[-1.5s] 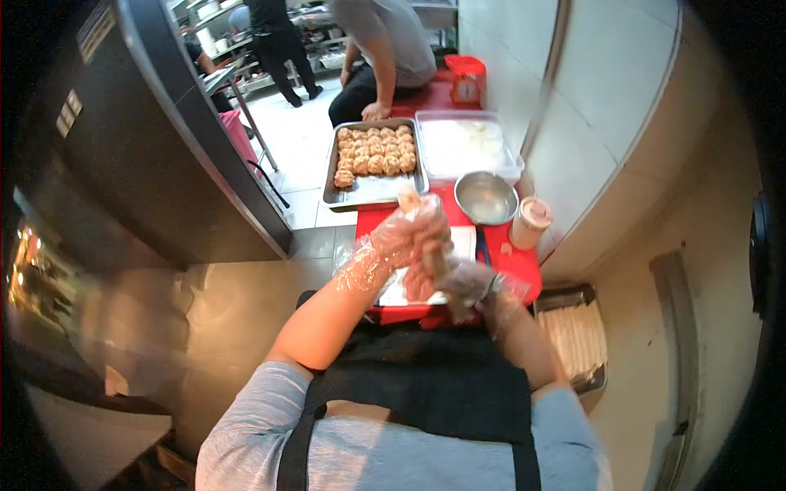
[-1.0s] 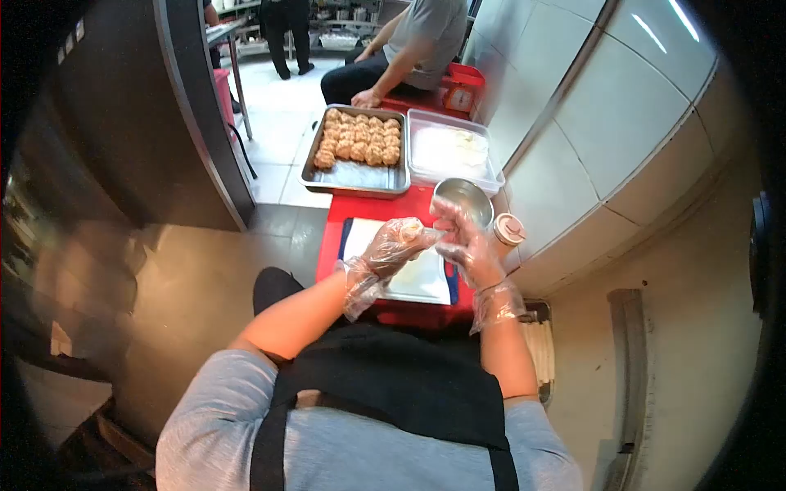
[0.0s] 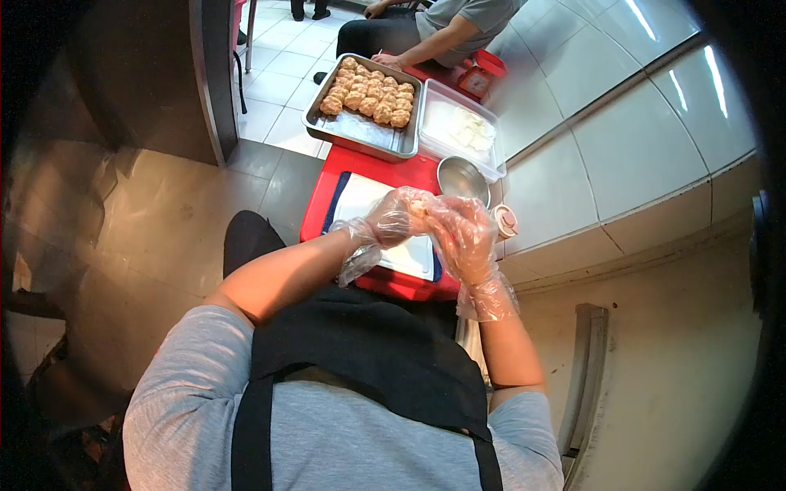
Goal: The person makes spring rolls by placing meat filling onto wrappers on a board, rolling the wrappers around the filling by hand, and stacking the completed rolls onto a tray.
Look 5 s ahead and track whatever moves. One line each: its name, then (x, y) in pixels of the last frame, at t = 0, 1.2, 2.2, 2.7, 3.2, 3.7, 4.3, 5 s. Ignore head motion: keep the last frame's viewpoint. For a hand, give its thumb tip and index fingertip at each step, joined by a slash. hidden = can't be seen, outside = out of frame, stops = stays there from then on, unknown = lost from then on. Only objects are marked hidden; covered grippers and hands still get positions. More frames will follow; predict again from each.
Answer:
spring roll: (418, 216) (407, 210) (407, 223) (387, 233) (405, 231) (439, 210) (406, 217) (425, 220)
left hand: (442, 231)/(452, 213) (429, 223)/(423, 215) (434, 244)/(437, 233) (422, 248)/(432, 243) (425, 240)/(436, 226) (454, 221)/(438, 211) (431, 230)/(429, 199) (446, 233)/(449, 203)
right hand: (432, 220)/(434, 210) (453, 228)/(428, 208) (428, 231)/(419, 205) (430, 235)/(421, 220) (450, 216)/(434, 208) (449, 223)/(415, 242) (385, 224)/(390, 203) (433, 224)/(435, 213)

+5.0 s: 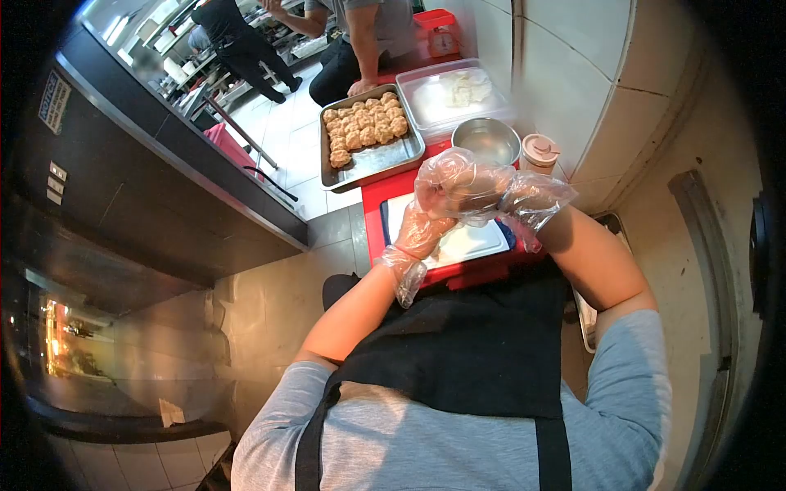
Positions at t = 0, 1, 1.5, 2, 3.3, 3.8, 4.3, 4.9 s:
spring roll: (432, 211) (438, 232) (432, 229) (435, 221) (453, 217) (625, 259) (631, 264) (631, 264)
left hand: (462, 209)/(451, 179) (464, 209)/(462, 211) (456, 225)/(464, 205) (454, 205)/(453, 199) (427, 206)/(428, 198) (453, 247)/(445, 219) stops
right hand: (437, 211)/(430, 202) (437, 227)/(437, 206) (456, 218)/(445, 204) (446, 220)/(436, 200) (465, 240)/(460, 222) (622, 261)/(628, 248) (605, 254)/(613, 253) (611, 271)/(628, 263)

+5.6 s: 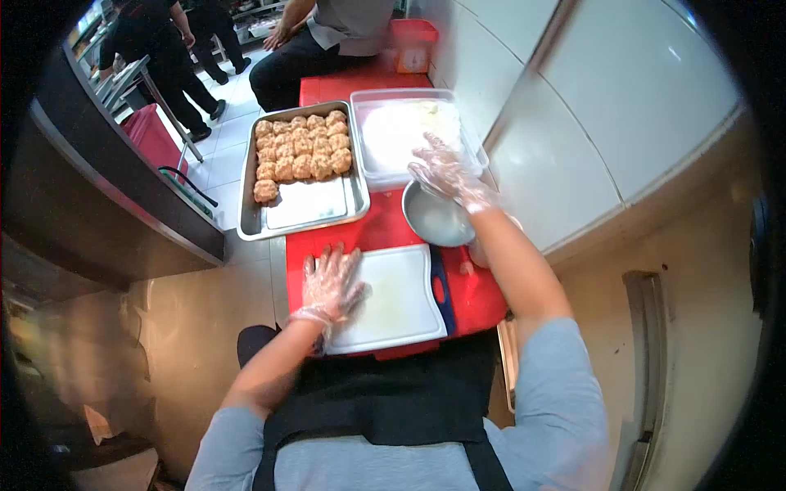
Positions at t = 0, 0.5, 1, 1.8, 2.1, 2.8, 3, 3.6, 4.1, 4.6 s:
thin pale wrapper sheet: (430, 119) (420, 101) (400, 242) (368, 303) (370, 297) (378, 294) (367, 309) (373, 291) (377, 320) (390, 331)
left hand: (360, 285)/(355, 251) (360, 284)/(352, 249) (374, 285)/(324, 240) (305, 317)/(287, 309) (317, 306)/(295, 291) (340, 277)/(338, 272) (311, 291)/(309, 288) (327, 312)/(329, 299) (383, 342)/(387, 322) (396, 328)/(400, 316)
right hand: (416, 176)/(413, 160) (422, 98)/(423, 91) (411, 219)/(394, 197) (426, 297)/(422, 274) (425, 284)/(426, 274) (422, 290)/(425, 282) (425, 299)/(427, 288) (407, 296)/(427, 268) (374, 335)/(372, 325) (428, 299)/(389, 291)

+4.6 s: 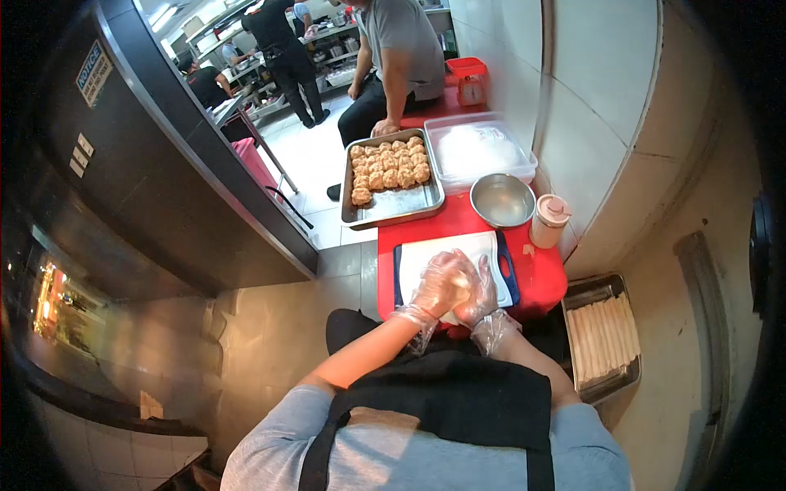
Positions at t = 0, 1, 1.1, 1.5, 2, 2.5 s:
thin pale wrapper sheet: (459, 286) (470, 284) (472, 272) (471, 179) (455, 133) (426, 80)
clear plastic container lid: (478, 149) (478, 149) (478, 149) (478, 149) (474, 146) (433, 122)
left hand: (464, 280)/(466, 268) (480, 279)/(492, 248) (477, 266)/(490, 239) (438, 257)/(421, 224) (443, 267)/(430, 232) (422, 255)/(408, 229)
right hand: (488, 253)/(457, 249) (483, 257)/(463, 247) (479, 246)/(463, 235) (465, 169)/(465, 169) (459, 170)/(459, 164) (444, 149)/(433, 144)

